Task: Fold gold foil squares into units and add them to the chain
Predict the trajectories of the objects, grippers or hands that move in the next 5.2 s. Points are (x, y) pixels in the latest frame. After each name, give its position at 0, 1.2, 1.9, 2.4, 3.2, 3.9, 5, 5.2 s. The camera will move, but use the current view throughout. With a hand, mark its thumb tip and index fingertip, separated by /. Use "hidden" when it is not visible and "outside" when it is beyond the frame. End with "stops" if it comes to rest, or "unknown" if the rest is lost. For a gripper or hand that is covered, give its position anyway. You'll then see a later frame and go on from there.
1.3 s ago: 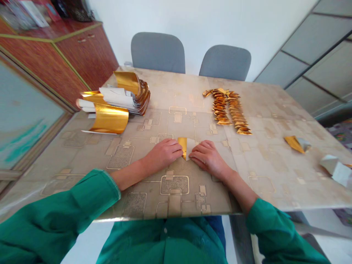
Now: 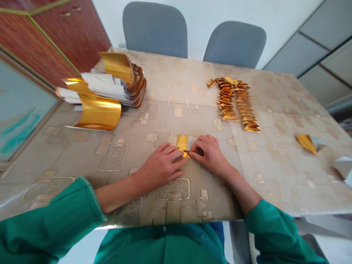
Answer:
left hand: (183, 171)/(187, 161) (181, 171)/(186, 160) (178, 153)/(177, 151) (183, 163)/(181, 155) (183, 165)/(181, 152) (183, 163)/(182, 152) (183, 156)/(180, 157) (183, 156)/(180, 155)
right hand: (190, 152)/(194, 153) (197, 146)/(196, 144) (191, 160)/(189, 156) (185, 162)/(185, 153) (185, 153)/(185, 150) (184, 157)/(186, 153) (188, 155)/(190, 155) (188, 155)/(190, 156)

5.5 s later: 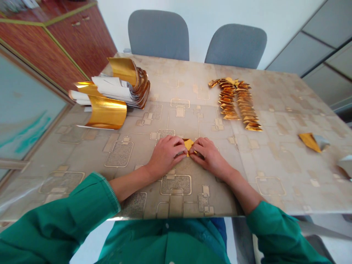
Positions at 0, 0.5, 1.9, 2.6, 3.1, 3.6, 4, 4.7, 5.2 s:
left hand: (186, 154)/(186, 154) (179, 160)/(186, 157) (179, 161)/(184, 158) (179, 172)/(184, 162) (180, 171)/(187, 162) (180, 174)/(186, 160) stops
right hand: (192, 155)/(191, 156) (198, 163)/(190, 161) (191, 162)/(189, 161) (187, 155)/(190, 156) (189, 153)/(191, 155) (187, 152)/(191, 154) (186, 153)/(192, 154) (191, 150)/(196, 148) (189, 152)/(195, 148)

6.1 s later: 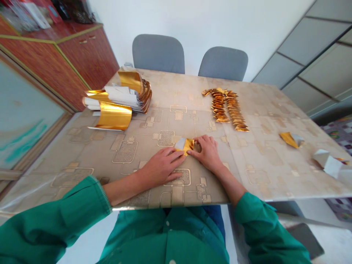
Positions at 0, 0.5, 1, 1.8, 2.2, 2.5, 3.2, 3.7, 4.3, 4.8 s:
left hand: (182, 176)/(185, 158) (179, 162)/(182, 158) (178, 152)/(179, 151) (180, 150)/(179, 148) (180, 148)/(178, 149) (180, 148)/(180, 148) (181, 149)/(180, 148) (180, 148)/(181, 148) (179, 145)/(179, 144) (178, 143)/(176, 142)
right hand: (188, 150)/(192, 142) (189, 151)/(188, 146) (190, 152)/(187, 153) (189, 150)/(184, 149) (191, 147)/(186, 144) (190, 148)/(190, 149) (190, 148)/(189, 146) (190, 147)/(187, 143) (190, 144)/(190, 146) (188, 140)/(191, 146)

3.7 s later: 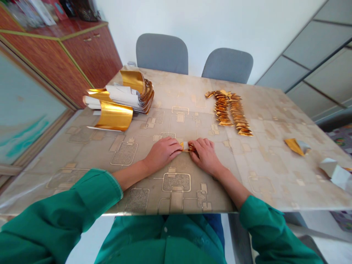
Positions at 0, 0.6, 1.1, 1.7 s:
left hand: (182, 151)/(182, 152) (180, 148)/(181, 147) (180, 146)/(177, 145) (179, 146)/(178, 146)
right hand: (191, 151)/(189, 146) (191, 147)/(191, 150) (190, 143)/(193, 149) (190, 143)/(193, 146)

